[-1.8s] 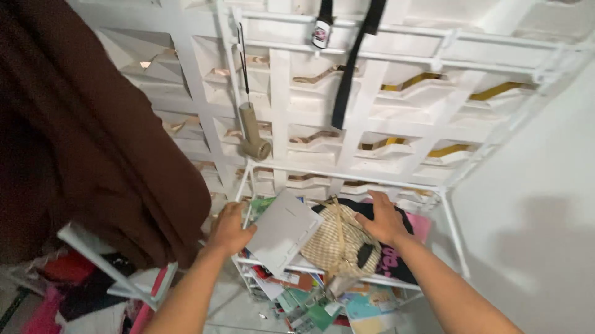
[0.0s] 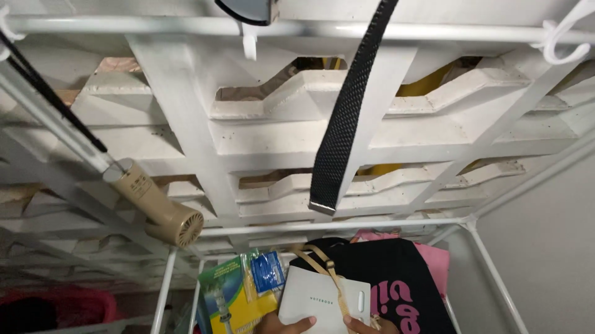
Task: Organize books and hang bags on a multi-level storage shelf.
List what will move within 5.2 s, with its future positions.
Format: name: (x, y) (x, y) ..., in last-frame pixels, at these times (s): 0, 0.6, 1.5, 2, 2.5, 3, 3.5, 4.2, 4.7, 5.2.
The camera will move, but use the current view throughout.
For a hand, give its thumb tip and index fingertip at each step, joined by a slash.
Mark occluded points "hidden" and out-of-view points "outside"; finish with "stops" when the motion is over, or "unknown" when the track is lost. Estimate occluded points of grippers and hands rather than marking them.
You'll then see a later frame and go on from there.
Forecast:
white notebook: (324, 311) outside outside outside outside outside hidden hidden hidden hidden
beige checkered bag: (379, 325) outside outside outside outside outside outside hidden hidden hidden
yellow and green book: (237, 299) (237, 299) (237, 299) (237, 299) (237, 299) (237, 299) (237, 299) (237, 299) (251, 294) (262, 292)
blue plastic packet: (266, 272) (266, 272) (266, 272) (266, 272) (266, 272) (266, 272) (266, 272) (266, 272) (266, 272) (283, 244)
right hand: (348, 317)/(351, 308) outside outside outside outside outside outside outside/(403, 321) (314, 297)/(318, 284) (286, 281)/(290, 279)

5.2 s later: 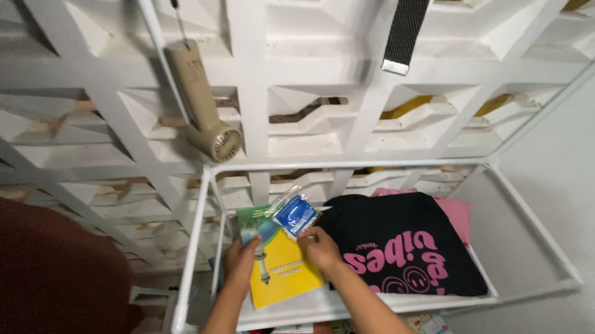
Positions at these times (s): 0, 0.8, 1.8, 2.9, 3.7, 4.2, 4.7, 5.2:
yellow and green book: (279, 255) (389, 263) (412, 267) (398, 292) (391, 266) (373, 228) (435, 305) outside
blue plastic packet: (295, 213) (394, 230) (412, 243) (393, 260) (392, 221) (407, 191) (428, 276) outside
black tote bag with pink lettering: (402, 247) (402, 247) (389, 249) (288, 248) (281, 247) (257, 248) (249, 211) (269, 221)
pink patterned pouch: (454, 218) (454, 218) (454, 218) (375, 211) (393, 187) (356, 146) (300, 104) outside
left hand: (261, 239)/(259, 239) (371, 237)/(364, 235) (370, 255)/(355, 252) (267, 274)/(230, 283) (363, 262)/(348, 199) (285, 222)/(279, 219) (219, 178)/(207, 176) (207, 147)/(194, 138)
right hand: (301, 237)/(304, 237) (438, 233)/(432, 245) (431, 238)/(430, 240) (409, 252)/(403, 249) (400, 212)/(393, 220) (416, 186)/(398, 196) (419, 257)/(446, 235) (382, 200)/(376, 198)

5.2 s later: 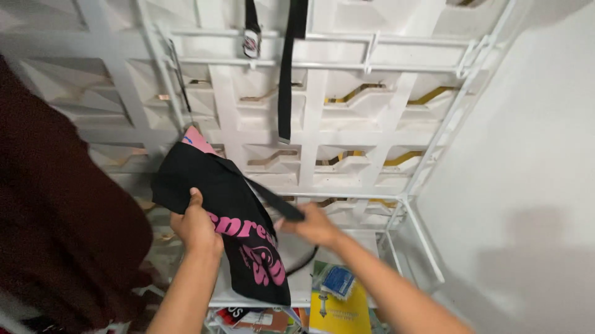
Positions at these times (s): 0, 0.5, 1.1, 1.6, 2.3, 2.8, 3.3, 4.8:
black tote bag with pink lettering: (228, 227) (264, 252) (336, 274) (322, 231) (324, 291) (248, 281) (254, 243) (250, 141)
pink patterned pouch: (198, 142) (217, 187) hidden hidden hidden hidden hidden hidden
left hand: (196, 188)/(192, 183) (272, 126)/(240, 87) (286, 183)/(288, 206) (266, 245)/(260, 260) (261, 114)/(230, 105) (306, 45)/(340, 43) outside (189, 45)/(191, 36)
right hand: (279, 217)/(284, 218) (268, 64)/(249, 45) (322, 29)/(317, 42) outside (370, 61)/(368, 71) (315, 71)/(322, 36) (265, 36)/(264, 33) (260, 60)/(247, 43)

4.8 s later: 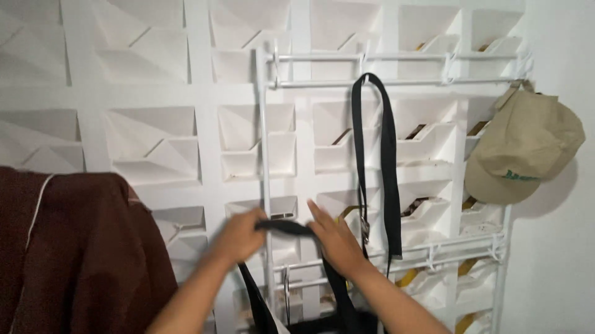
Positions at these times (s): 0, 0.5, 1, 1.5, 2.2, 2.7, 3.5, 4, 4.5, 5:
black tote bag with pink lettering: (321, 325) (290, 313) (252, 307) (248, 299) (257, 292) (288, 283) (264, 282) (257, 291) (251, 284) (251, 284)
left hand: (263, 229)/(264, 222) (259, 189)/(253, 182) (239, 133)/(230, 130) (248, 175)/(240, 149) (272, 107)/(272, 103) (273, 101)/(276, 98) (243, 119)/(251, 101) (237, 175)/(234, 155) (248, 230)/(230, 194) outside
right hand: (324, 236)/(311, 223) (316, 199)/(308, 185) (284, 137)/(273, 126) (279, 168)/(262, 154) (308, 120)/(294, 103) (301, 105)/(297, 97) (274, 130)/(269, 102) (275, 165)/(275, 123) (300, 215)/(307, 179) outside

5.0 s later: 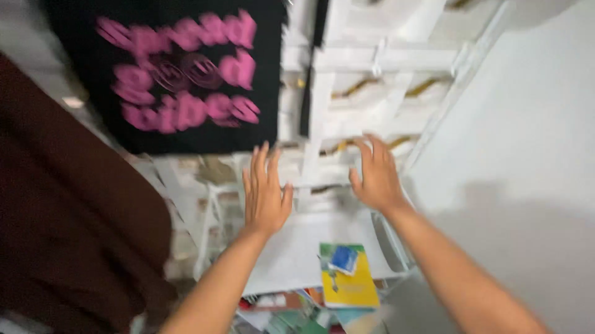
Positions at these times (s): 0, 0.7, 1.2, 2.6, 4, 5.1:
yellow and green book: (348, 276) (333, 288) (277, 235) (267, 248) stops
blue plastic packet: (343, 259) (339, 253) (332, 251) (260, 254) (257, 224) hidden
left hand: (289, 183)/(276, 149) (316, 295)/(311, 291) (282, 229)/(285, 212) (254, 252)/(255, 245) (252, 225)/(232, 215) outside
right hand: (352, 167)/(359, 137) (336, 273)/(345, 251) (337, 272)/(338, 251) (269, 270)/(262, 249) (274, 243)/(280, 213) outside

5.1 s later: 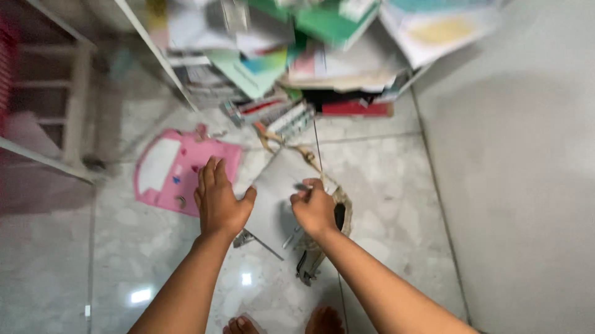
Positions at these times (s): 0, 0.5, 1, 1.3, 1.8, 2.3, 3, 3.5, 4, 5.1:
white notebook: (277, 199) (280, 202) (275, 195) (214, 97) outside outside outside outside outside outside
silver handbag: (311, 260) (311, 260) (221, 268) (96, 194) hidden outside outside outside outside outside
left hand: (254, 188)/(220, 157) (263, 213)/(233, 196) (239, 213)/(234, 199) (83, 64)/(101, 65) unknown
right hand: (298, 193)/(305, 180) (290, 197)/(327, 189) (293, 180)/(302, 176) (219, 3)/(236, 9) unknown

